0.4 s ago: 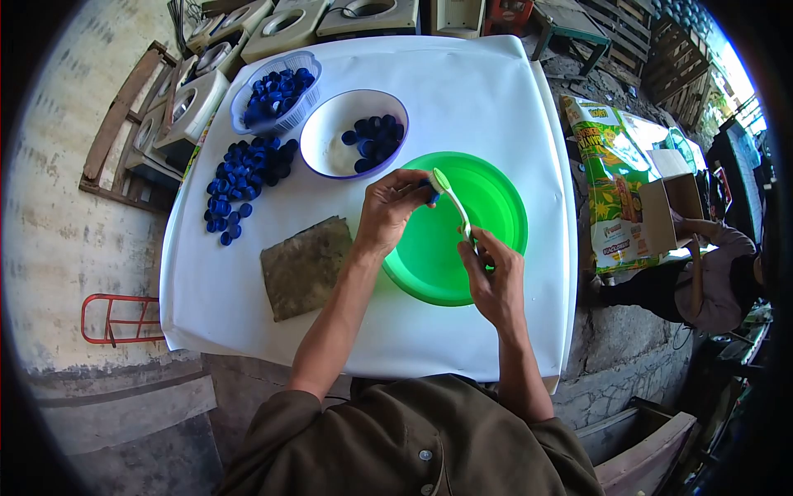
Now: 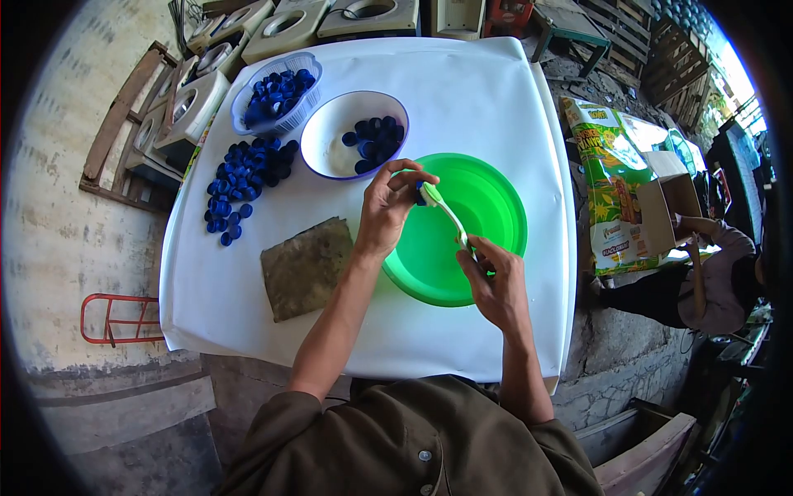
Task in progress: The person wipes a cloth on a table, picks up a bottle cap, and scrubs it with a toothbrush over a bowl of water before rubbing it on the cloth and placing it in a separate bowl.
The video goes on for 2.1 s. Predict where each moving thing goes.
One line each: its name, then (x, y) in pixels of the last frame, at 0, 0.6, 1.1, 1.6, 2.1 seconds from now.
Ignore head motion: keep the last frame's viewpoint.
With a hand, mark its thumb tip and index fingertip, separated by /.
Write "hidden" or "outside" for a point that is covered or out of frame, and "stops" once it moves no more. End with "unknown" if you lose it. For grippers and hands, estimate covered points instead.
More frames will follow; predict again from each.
blue bottle cap: (421, 192) (440, 234) (437, 183) (451, 188) (435, 197)
white and green toothbrush: (455, 222) (479, 220) (486, 212) (478, 208) (493, 223)
left hand: (419, 189)/(424, 176) (438, 246)/(444, 227) (431, 187)/(437, 172) (441, 191)/(442, 169) (443, 205)/(436, 190)
right hand: (463, 253)/(468, 241) (492, 240)/(494, 242) (498, 243)/(502, 235) (480, 244)/(485, 230) (496, 252)/(501, 239)

